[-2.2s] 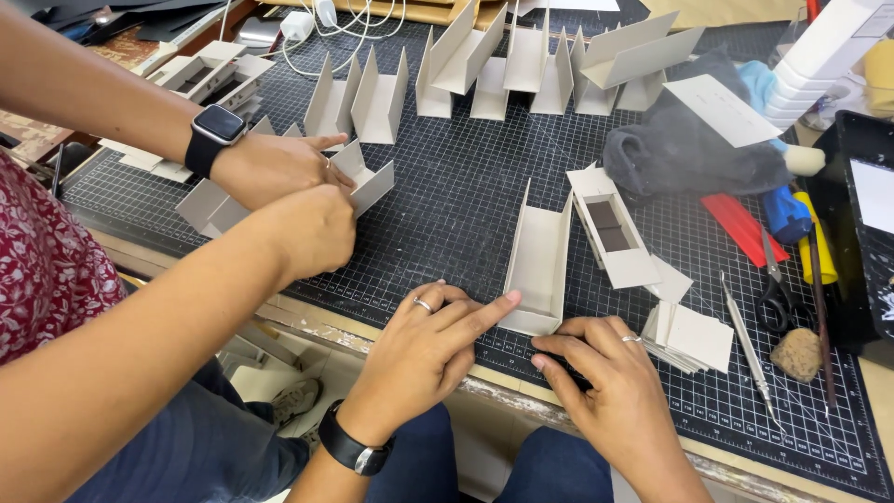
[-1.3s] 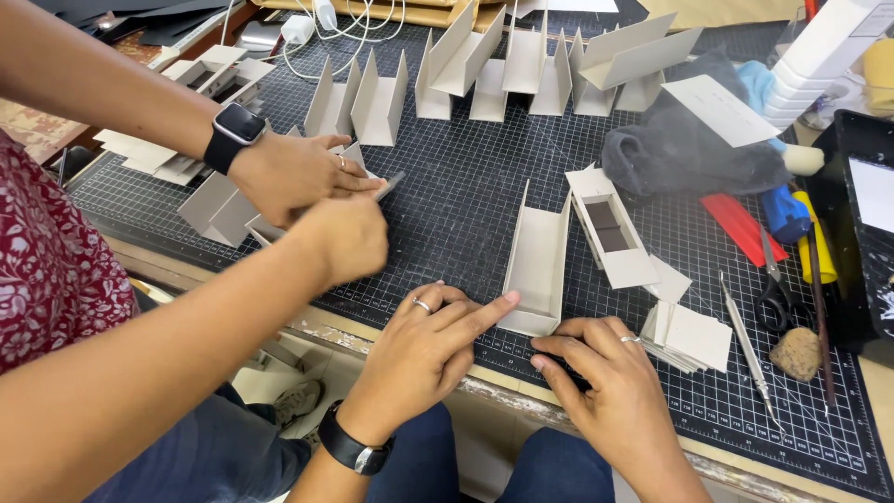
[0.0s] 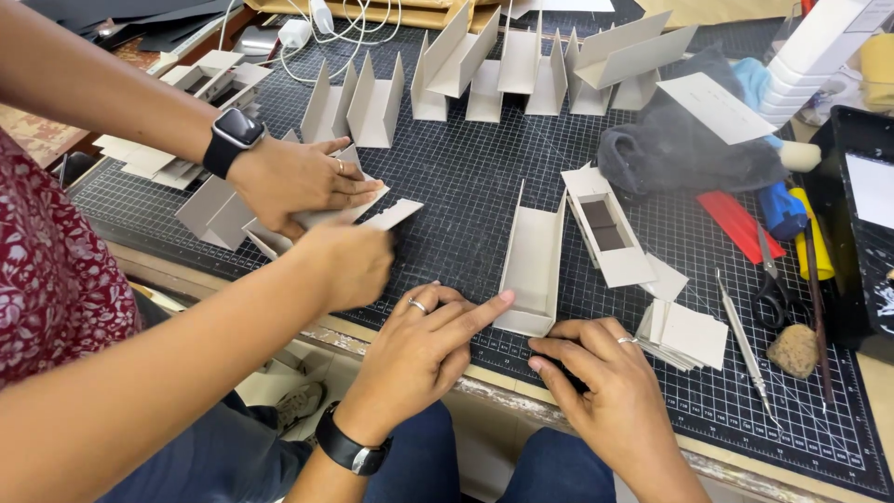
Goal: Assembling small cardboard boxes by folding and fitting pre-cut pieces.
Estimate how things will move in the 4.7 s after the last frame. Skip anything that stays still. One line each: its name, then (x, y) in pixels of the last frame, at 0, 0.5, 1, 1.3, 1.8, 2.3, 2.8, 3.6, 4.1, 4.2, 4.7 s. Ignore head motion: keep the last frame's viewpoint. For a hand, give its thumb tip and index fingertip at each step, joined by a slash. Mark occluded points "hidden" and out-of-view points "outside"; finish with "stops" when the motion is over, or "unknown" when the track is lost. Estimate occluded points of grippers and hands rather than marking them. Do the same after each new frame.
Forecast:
small square cardboard end piece: (524, 321) (524, 322) (524, 323) (524, 322) (524, 324) (523, 321) (523, 322) (516, 322) (513, 328) (512, 332) (522, 343)
right hand: (534, 363)/(530, 341) (534, 363)/(531, 340) (535, 364)/(531, 341) (535, 363)/(531, 342) (536, 363)/(532, 342) (536, 363)/(537, 350) (541, 366)/(565, 335) (531, 322)/(527, 310) (530, 333)/(528, 325) (527, 339)/(526, 330) (547, 355)/(542, 338)

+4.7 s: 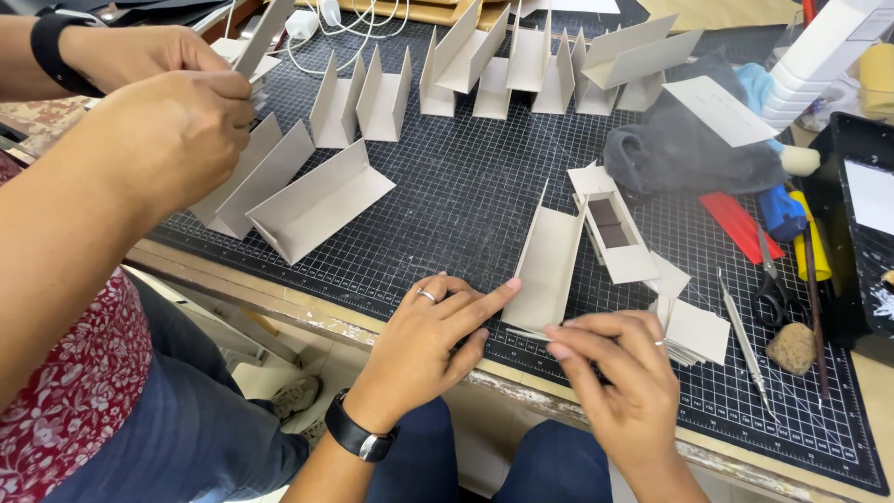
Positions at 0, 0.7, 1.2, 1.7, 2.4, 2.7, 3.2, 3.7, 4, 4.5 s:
small square cardboard end piece: (529, 333) (572, 326) (566, 329) (560, 334) (537, 319) (535, 319) (567, 341) (557, 345) stops
left hand: (479, 327)/(514, 281) (482, 330)/(506, 276) (483, 330)/(506, 279) (483, 331)/(504, 283) (483, 332)/(503, 282) (479, 329)/(497, 275) (439, 296)/(450, 261) stops
right hand: (553, 345)/(549, 328) (595, 334)/(592, 311) (593, 337)/(588, 312) (589, 340)/(581, 315) (565, 327)/(563, 311) (565, 323)/(560, 307) (594, 344)/(589, 326) (586, 347)/(576, 326) stops

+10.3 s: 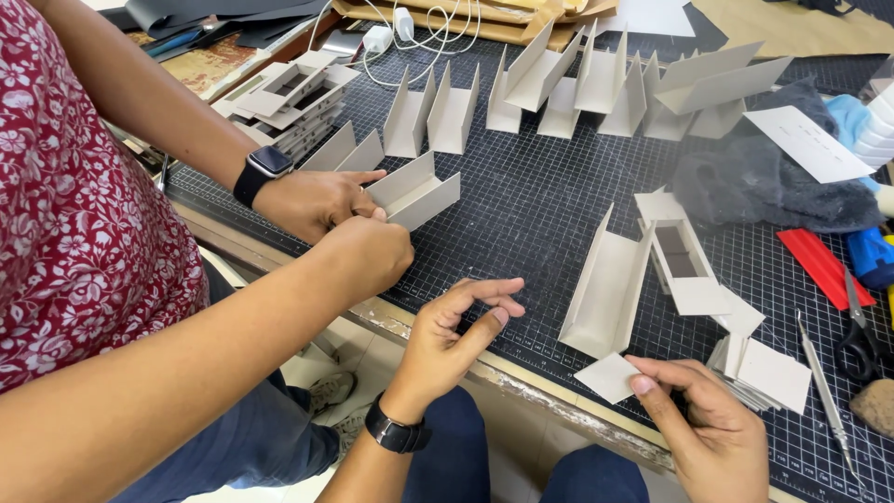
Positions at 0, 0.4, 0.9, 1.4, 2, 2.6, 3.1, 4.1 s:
left hand: (504, 310)/(520, 288) (505, 310)/(521, 287) (505, 309)/(522, 287) (507, 311)/(522, 286) (513, 313)/(528, 293) (515, 313)/(531, 291) (516, 315)/(533, 291) (521, 318)/(540, 295)

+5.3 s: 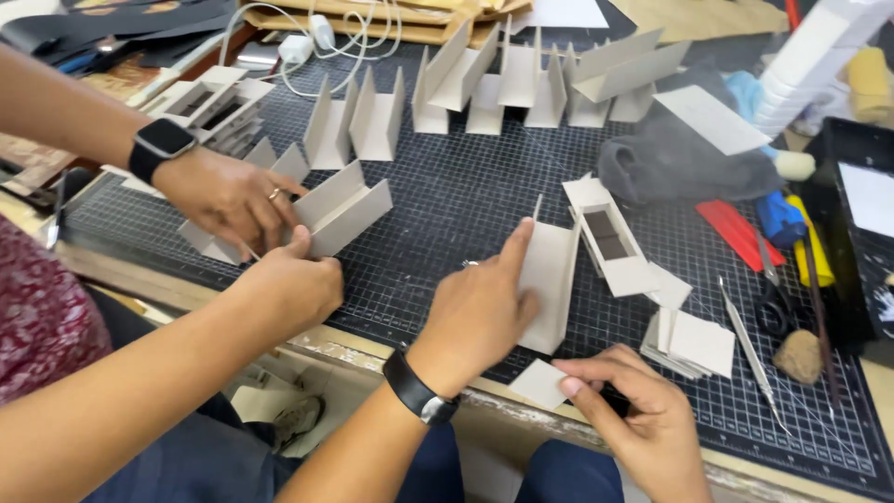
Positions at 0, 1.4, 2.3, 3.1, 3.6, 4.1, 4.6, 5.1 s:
U-shaped grey cardboard channel: (548, 279) (512, 248) (512, 267) stops
small square cardboard end piece: (541, 384) (666, 214) (535, 305) (530, 300) (581, 267) (687, 225) (667, 248) (667, 248)
left hand: (526, 293)/(524, 219) (476, 228)/(491, 212) (472, 200)/(489, 187) (477, 206)/(490, 200) (473, 202)/(485, 182) (464, 195)/(478, 178) (447, 188)/(466, 178) (473, 299)/(471, 221)
right hand: (564, 381)/(552, 366) (699, 217)/(698, 205) (559, 310)/(555, 302) (553, 309)/(550, 302) (616, 276)/(611, 268) (712, 229)/(707, 217) (668, 249)/(668, 232) (586, 316)/(588, 294)

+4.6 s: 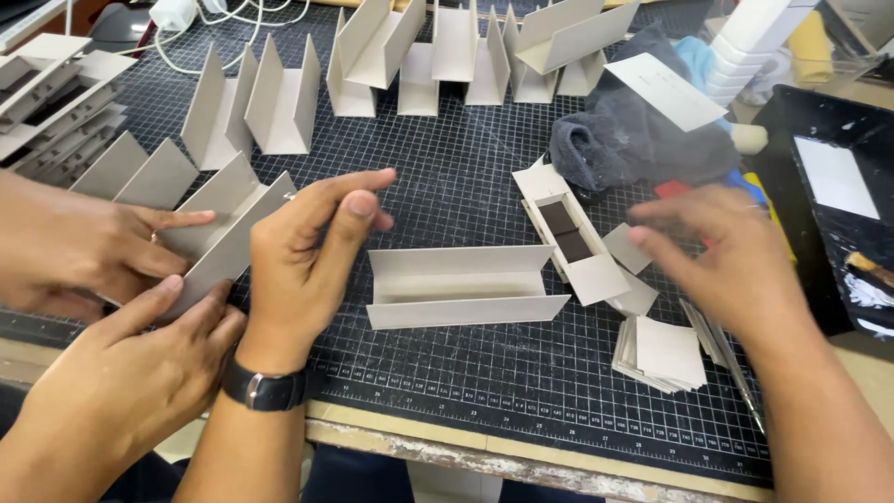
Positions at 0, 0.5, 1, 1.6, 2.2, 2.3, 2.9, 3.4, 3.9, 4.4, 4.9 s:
U-shaped grey cardboard channel: (462, 286) (466, 284) (475, 263) (590, 171) (663, 125) (669, 107) (658, 125) (639, 128) (627, 127) (636, 134) (641, 143)
left hand: (364, 199)/(392, 180) (416, 329)/(406, 231) (396, 299)/(366, 203) (513, 257)/(452, 116) (606, 169)/(555, 193) (613, 160)/(558, 189) (616, 187)/(569, 208) (596, 181)/(538, 220) (567, 168)/(526, 205) (569, 178)/(604, 167) (574, 184)/(610, 172)
right hand: (634, 245)/(632, 223) (550, 329)/(550, 302) (574, 297)/(593, 297) (719, 207)/(714, 196) (813, 172)/(841, 127) (824, 168)/(880, 119) (623, 247)/(623, 204) (741, 175)/(746, 136) (735, 177)/(759, 130) (730, 180)/(767, 122) (717, 196)/(754, 121)

